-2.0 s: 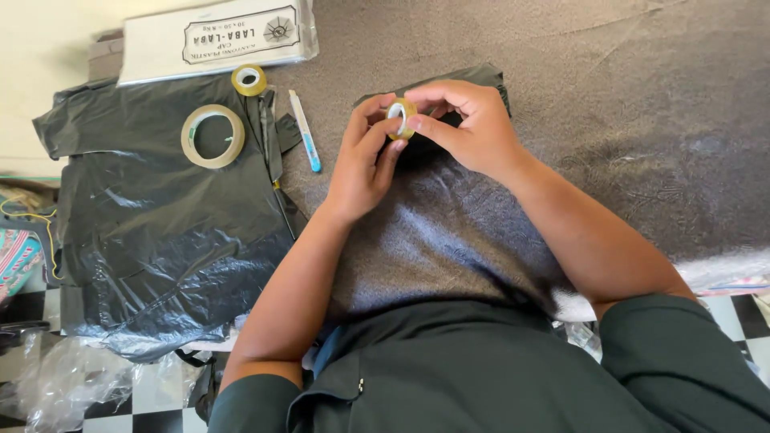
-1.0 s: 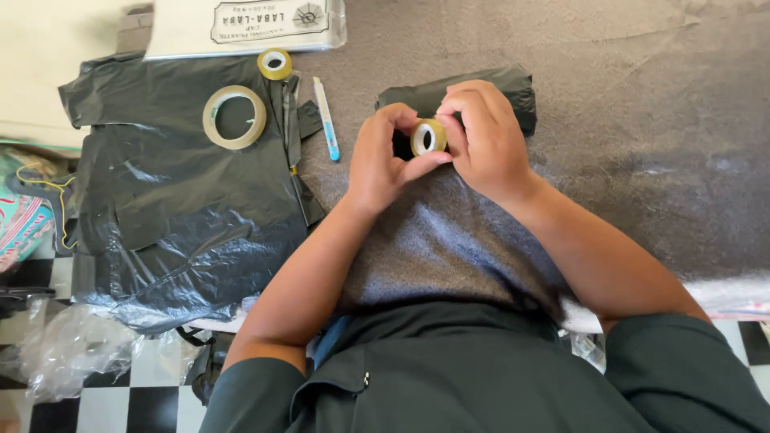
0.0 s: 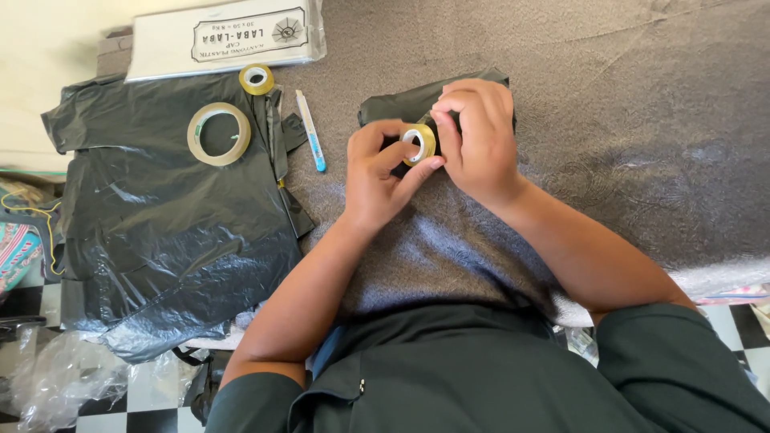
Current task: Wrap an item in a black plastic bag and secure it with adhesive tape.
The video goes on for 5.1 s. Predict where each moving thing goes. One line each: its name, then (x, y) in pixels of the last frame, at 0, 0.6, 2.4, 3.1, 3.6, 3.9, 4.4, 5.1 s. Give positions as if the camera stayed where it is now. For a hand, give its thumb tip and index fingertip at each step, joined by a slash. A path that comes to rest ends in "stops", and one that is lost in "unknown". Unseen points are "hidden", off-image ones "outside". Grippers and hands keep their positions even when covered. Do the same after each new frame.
small yellowish tape roll: (417, 144) (411, 155) (309, 140) (370, 140) (390, 151) (391, 154) (382, 158) (383, 157)
white and blue utility knife: (310, 131) (310, 131) hidden (446, 80) (440, 114) (439, 119) (429, 126) (425, 128)
left hand: (438, 161)/(413, 161) (438, 163)/(409, 172) (315, 149)/(330, 164) (392, 161)/(386, 151) (404, 171)/(391, 161) (402, 175)/(392, 164) (401, 174)/(379, 173) (399, 172)/(380, 172)
right hand: (440, 108)/(441, 113) (442, 107)/(441, 105) (303, 135)/(315, 126) (443, 111)/(436, 108) (454, 120)/(440, 105) (463, 116)/(448, 113) (459, 116)/(440, 121) (457, 118)/(434, 124)

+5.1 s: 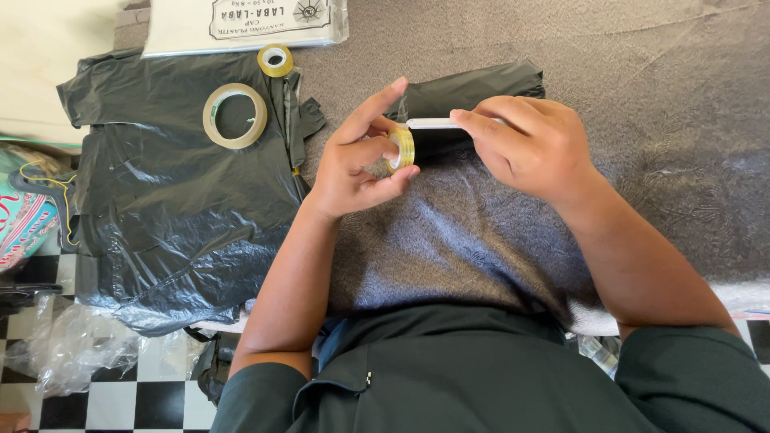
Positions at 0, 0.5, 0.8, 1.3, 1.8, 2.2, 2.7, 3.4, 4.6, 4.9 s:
small yellowish tape roll: (401, 149) (400, 145) (399, 145) (295, 118) stops
white and blue utility knife: (450, 123) (449, 122) (449, 118) (396, 55) (373, 67) stops
left hand: (417, 166)/(396, 164) (416, 162)/(397, 161) (415, 158)/(392, 159) (310, 124)/(298, 128) (370, 120)/(302, 53) (418, 166)/(370, 92) (419, 174)/(369, 90) (420, 181)/(324, 96) (445, 198)/(388, 115) (447, 185)/(397, 114)
right hand: (482, 112)/(457, 117) (483, 114)/(454, 116) (484, 110)/(453, 111) (410, 67)/(403, 65) (348, 12)/(340, 51) (395, 38)/(385, 83) (411, 82)/(412, 97) (417, 99)/(405, 104) (467, 116)/(452, 122) (471, 123)/(451, 123)

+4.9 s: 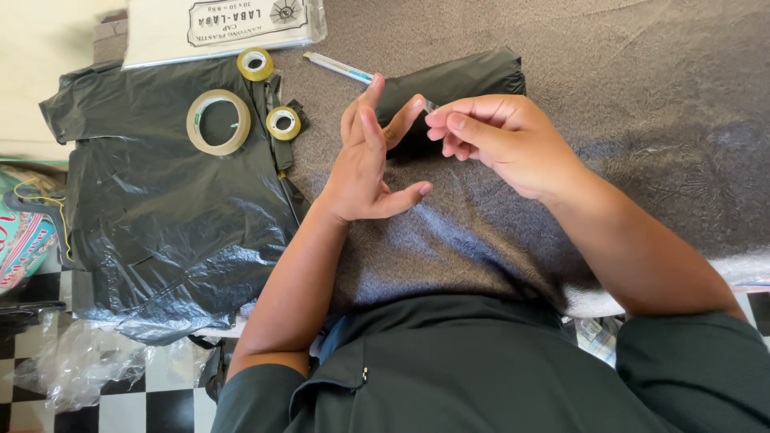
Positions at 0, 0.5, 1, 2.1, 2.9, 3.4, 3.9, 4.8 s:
black plastic-wrapped package: (449, 99) (448, 101) (447, 96) (425, 62) (419, 62) stops
left hand: (429, 181)/(369, 115) (398, 170)/(389, 86) (406, 135)/(356, 63) (411, 112)/(385, 64) (408, 110)/(379, 64) (408, 111)/(377, 64) (408, 119)/(372, 65) (398, 113)/(366, 69)
right hand: (448, 118)/(429, 119) (487, 132)/(489, 37) (487, 108)/(523, 13) (450, 97)/(442, 99) (434, 76)/(438, 93) (429, 79)/(430, 96) (429, 85)/(429, 103) (425, 83)/(435, 106)

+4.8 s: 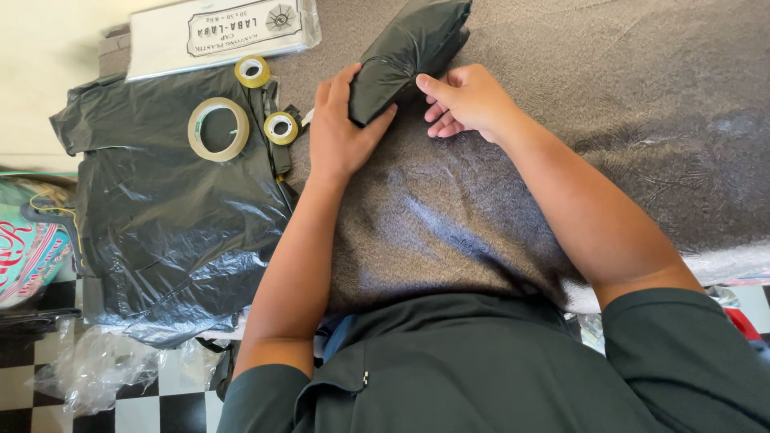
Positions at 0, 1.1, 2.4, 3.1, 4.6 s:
black plastic-wrapped package: (407, 58) (412, 88) (427, 106) (420, 88) (361, 102)
left hand: (391, 110)/(358, 67) (382, 130)/(354, 81) (369, 95)/(369, 76) (366, 80)/(368, 64) (300, 92)/(294, 97)
right hand: (418, 79)/(429, 101) (465, 45)/(480, 5) (462, 48)/(468, 9) (534, 6)/outside (417, 84)/(433, 125)

